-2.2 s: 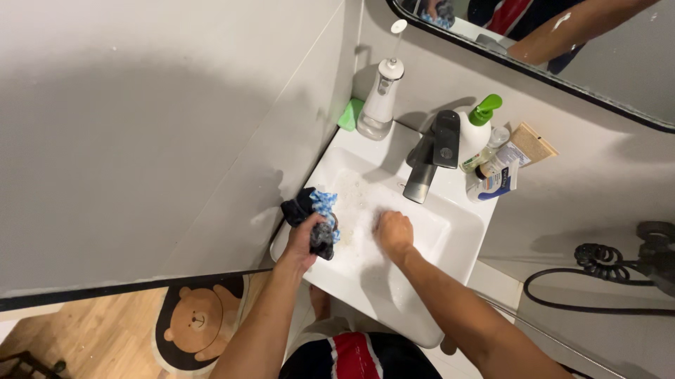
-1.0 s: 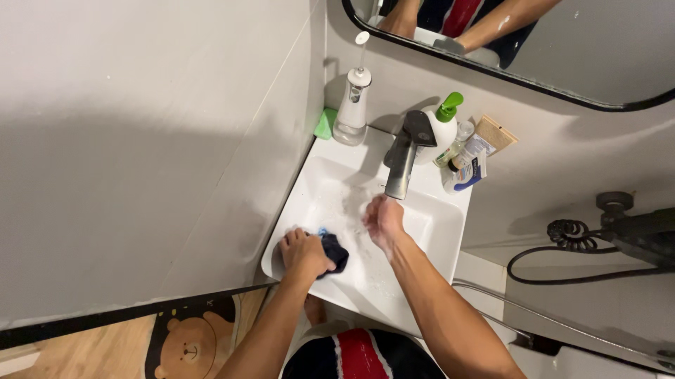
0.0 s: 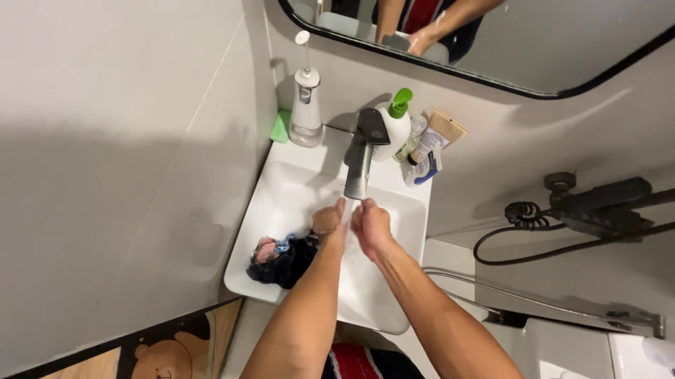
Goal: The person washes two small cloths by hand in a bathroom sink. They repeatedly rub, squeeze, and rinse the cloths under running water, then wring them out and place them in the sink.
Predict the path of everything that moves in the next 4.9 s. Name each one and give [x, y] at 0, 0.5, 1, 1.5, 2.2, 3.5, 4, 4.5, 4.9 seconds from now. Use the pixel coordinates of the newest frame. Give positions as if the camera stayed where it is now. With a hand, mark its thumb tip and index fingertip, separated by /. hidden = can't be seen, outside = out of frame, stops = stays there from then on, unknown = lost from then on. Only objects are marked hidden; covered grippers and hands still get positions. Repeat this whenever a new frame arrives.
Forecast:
bundle of dark, blue checked and pink cloths: [283, 260] [283, 260] [283, 260] [304, 258] [320, 230] [318, 217] [310, 190] [310, 200] [315, 207]
left hand: [338, 198]/[339, 206] [349, 208]/[347, 220] [336, 208]/[325, 227] [316, 266]/[307, 248] [316, 216]/[321, 215] [325, 189]/[320, 198] [297, 164]/[305, 175] [304, 169]/[305, 177] [325, 177]/[319, 190]
right hand: [364, 199]/[364, 212] [363, 208]/[371, 218] [379, 137]/[382, 160] [384, 146]/[382, 169] [335, 219]/[328, 220] [315, 234]/[312, 233] [304, 209]/[317, 203] [318, 211]/[312, 186] [317, 219]/[312, 193]

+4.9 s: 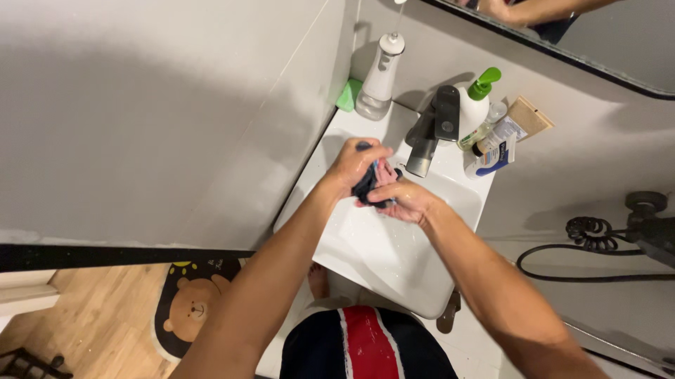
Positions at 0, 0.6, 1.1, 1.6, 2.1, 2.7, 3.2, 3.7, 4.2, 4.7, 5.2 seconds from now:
bundle of dark, blue checked and pink cloths: [374, 180] [377, 163] [366, 163] [341, 181] [337, 194] [362, 212] [383, 211] [371, 211] [367, 217] [366, 213] [359, 204]
left hand: [390, 151]/[382, 163] [368, 133]/[370, 146] [358, 134]/[359, 149] [343, 166]/[340, 179] [343, 188]/[341, 184] [373, 213]/[359, 206] [357, 199]/[342, 207] [357, 220]/[342, 202] [365, 215]/[364, 200] [336, 207]/[332, 200] [317, 213]/[312, 202]
right hand: [373, 193]/[369, 167] [359, 177]/[371, 172] [357, 181]/[367, 153] [440, 133]/[431, 139] [432, 167]/[419, 176] [385, 205]/[383, 195] [406, 207]/[404, 192] [386, 205]/[390, 213] [369, 219]/[372, 201] [360, 223]/[372, 194] [346, 224]/[358, 194]

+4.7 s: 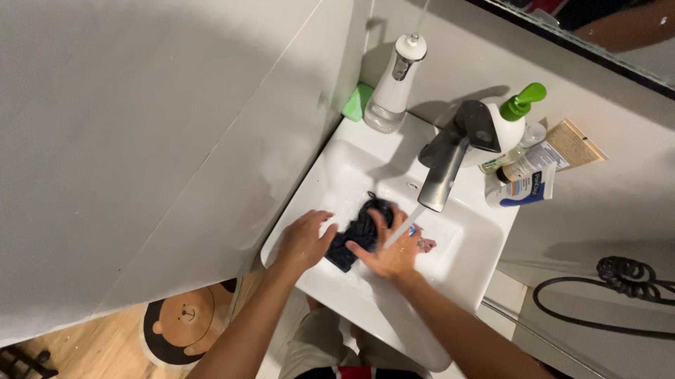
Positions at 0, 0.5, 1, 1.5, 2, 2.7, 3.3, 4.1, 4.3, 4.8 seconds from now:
bundle of dark, blue checked and pink cloths: [367, 232] [359, 222] [339, 219] [333, 232] [340, 220] [354, 220] [360, 227] [325, 223] [339, 214] [342, 223]
left hand: [333, 226]/[330, 217] [311, 232]/[306, 219] [307, 231]/[300, 221] [307, 228]/[296, 224] [308, 231]/[297, 225] [307, 231]/[296, 228] stops
right hand: [359, 243]/[375, 211] [343, 245]/[359, 213] [329, 239]/[339, 207] [327, 241]/[329, 207] [338, 227]/[342, 201] [335, 232]/[342, 206] [340, 230]/[345, 207] [324, 226]/[331, 214] [332, 231]/[340, 199] [340, 249]/[338, 210]

